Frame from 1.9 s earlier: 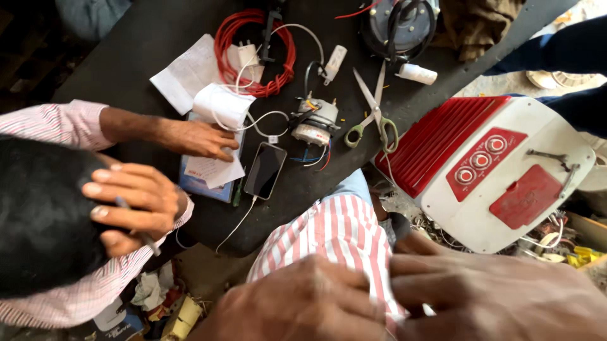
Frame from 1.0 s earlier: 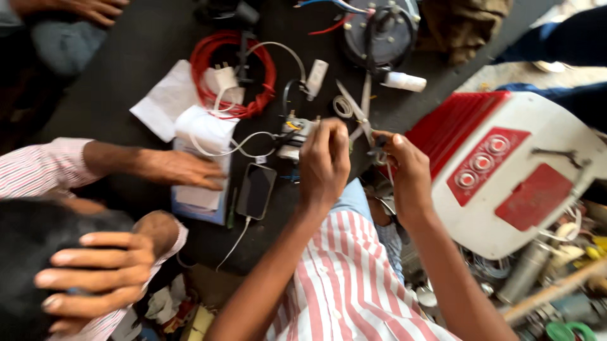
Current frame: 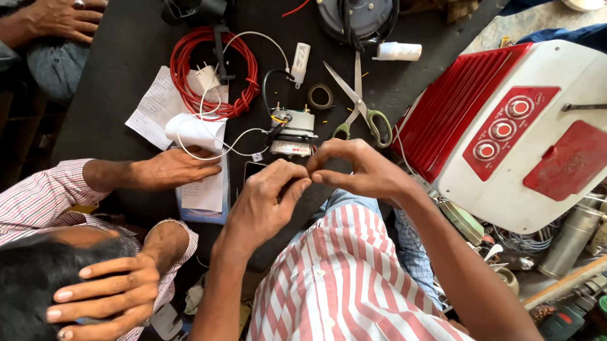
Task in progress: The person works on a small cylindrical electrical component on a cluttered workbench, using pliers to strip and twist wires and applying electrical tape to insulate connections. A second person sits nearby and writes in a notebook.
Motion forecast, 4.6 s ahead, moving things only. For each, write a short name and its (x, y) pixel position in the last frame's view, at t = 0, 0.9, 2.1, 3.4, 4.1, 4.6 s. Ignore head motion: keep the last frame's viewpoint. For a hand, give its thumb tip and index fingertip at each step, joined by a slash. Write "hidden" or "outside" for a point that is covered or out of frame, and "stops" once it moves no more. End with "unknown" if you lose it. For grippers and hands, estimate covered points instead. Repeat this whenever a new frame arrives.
left hand: (307, 179)/(305, 170) (272, 123)/(267, 131) (273, 131)/(268, 131) (273, 129)/(270, 120) stops
right hand: (315, 180)/(309, 168) (289, 124)/(286, 115) (284, 120)/(280, 112) (284, 127)/(281, 121) stops

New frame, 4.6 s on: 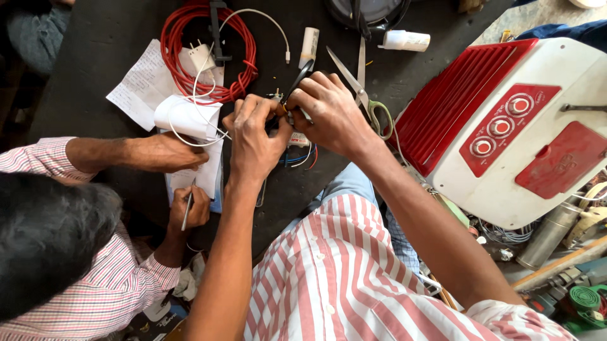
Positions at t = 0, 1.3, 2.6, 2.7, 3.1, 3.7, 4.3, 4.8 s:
small metal motor with capacitor and wires: (295, 129) (293, 125) (288, 122) stops
left hand: (285, 117)/(278, 110) (288, 124)/(288, 112) (286, 108)/(288, 97) (286, 107)/(287, 96) (289, 107)/(287, 93) (285, 106)/(286, 94) (286, 101)/(282, 94) (282, 101)/(280, 93)
right hand: (295, 113)/(293, 105) (297, 119)/(300, 107) (306, 127)/(297, 113) (311, 129)/(293, 115) (301, 107)/(298, 98) (291, 109)/(293, 94) (292, 104)/(304, 91) (292, 101)/(293, 94)

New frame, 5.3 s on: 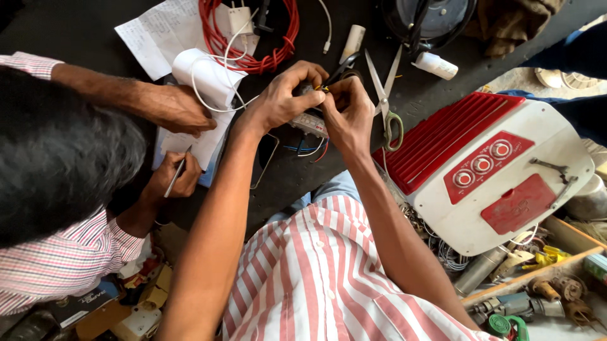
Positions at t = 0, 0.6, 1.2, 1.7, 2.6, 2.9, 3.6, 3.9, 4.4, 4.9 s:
small metal motor with capacitor and wires: (310, 113) (320, 114) (322, 115) (317, 112) (322, 112) (322, 111) (325, 111) (326, 111) (330, 114) (336, 112)
left hand: (319, 96)/(314, 90) (322, 87)/(315, 75) (317, 92)/(322, 68) (324, 88)/(334, 68) (321, 84)/(327, 61) (325, 84)/(331, 64) (331, 93)/(332, 59) (331, 89)/(330, 56) (338, 82)/(336, 57) (335, 76)/(334, 63)
right hand: (325, 93)/(332, 95) (334, 100)/(333, 93) (329, 101)/(336, 81) (333, 102)/(343, 95) (328, 86)/(325, 71) (337, 91)/(329, 74) (339, 84)/(342, 72) (345, 80)/(341, 59) (343, 80)/(347, 63) (344, 84)/(358, 74)

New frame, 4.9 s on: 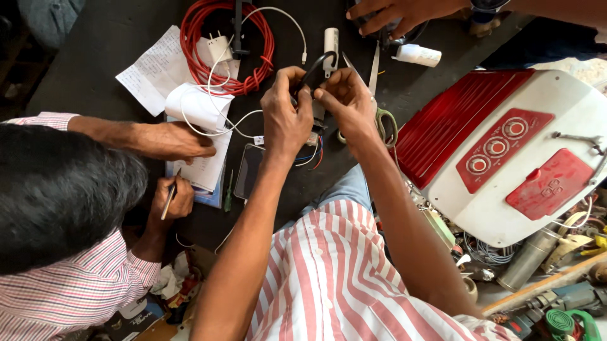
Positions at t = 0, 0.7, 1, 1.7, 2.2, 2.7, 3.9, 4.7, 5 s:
small metal motor with capacitor and wires: (314, 121) (307, 128) (308, 122) (306, 120) (305, 121) (306, 120) (304, 121) (294, 121) (287, 124)
left hand: (306, 88)/(302, 76) (315, 92)/(316, 72) (311, 86)/(307, 71) (306, 89)/(307, 75) (301, 111)/(289, 91) (298, 102)/(286, 92) (297, 97)/(293, 94) (292, 96)/(287, 90) (291, 97)/(288, 96)
right hand: (317, 94)/(330, 81) (319, 96)/(335, 84) (317, 98)/(333, 85) (317, 95)/(320, 75) (318, 100)/(319, 94) (316, 92)/(318, 88) (311, 96)/(309, 88) (301, 119)/(302, 110) (290, 121)/(294, 112)

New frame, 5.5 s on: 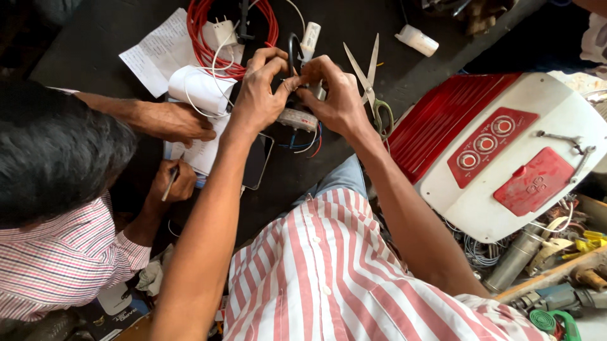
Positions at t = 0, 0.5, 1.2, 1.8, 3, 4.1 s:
small metal motor with capacitor and wires: (300, 107) (297, 107) (287, 109) (297, 108) (303, 113) (292, 109)
left hand: (297, 80)/(288, 74) (292, 89)/(286, 78) (284, 97)/(283, 82) (290, 82)/(277, 76) (305, 90)/(293, 80) (299, 78)/(292, 76)
right hand: (303, 91)/(308, 73) (305, 88)/(313, 76) (292, 85)/(296, 74) (311, 87)/(297, 57) (305, 91)/(313, 82) (292, 110)/(298, 93)

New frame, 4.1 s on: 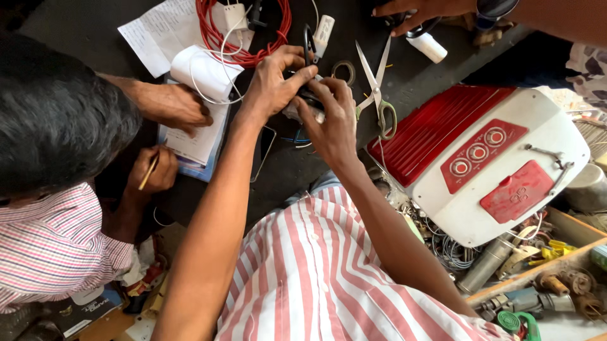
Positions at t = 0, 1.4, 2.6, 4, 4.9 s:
left hand: (313, 71)/(305, 70) (315, 87)/(313, 74) (317, 81)/(314, 75) (306, 76)/(306, 71) (305, 73)/(307, 67)
right hand: (304, 103)/(313, 86) (332, 94)/(338, 67) (333, 93)/(332, 87) (332, 102)/(318, 85) (317, 73)/(327, 74)

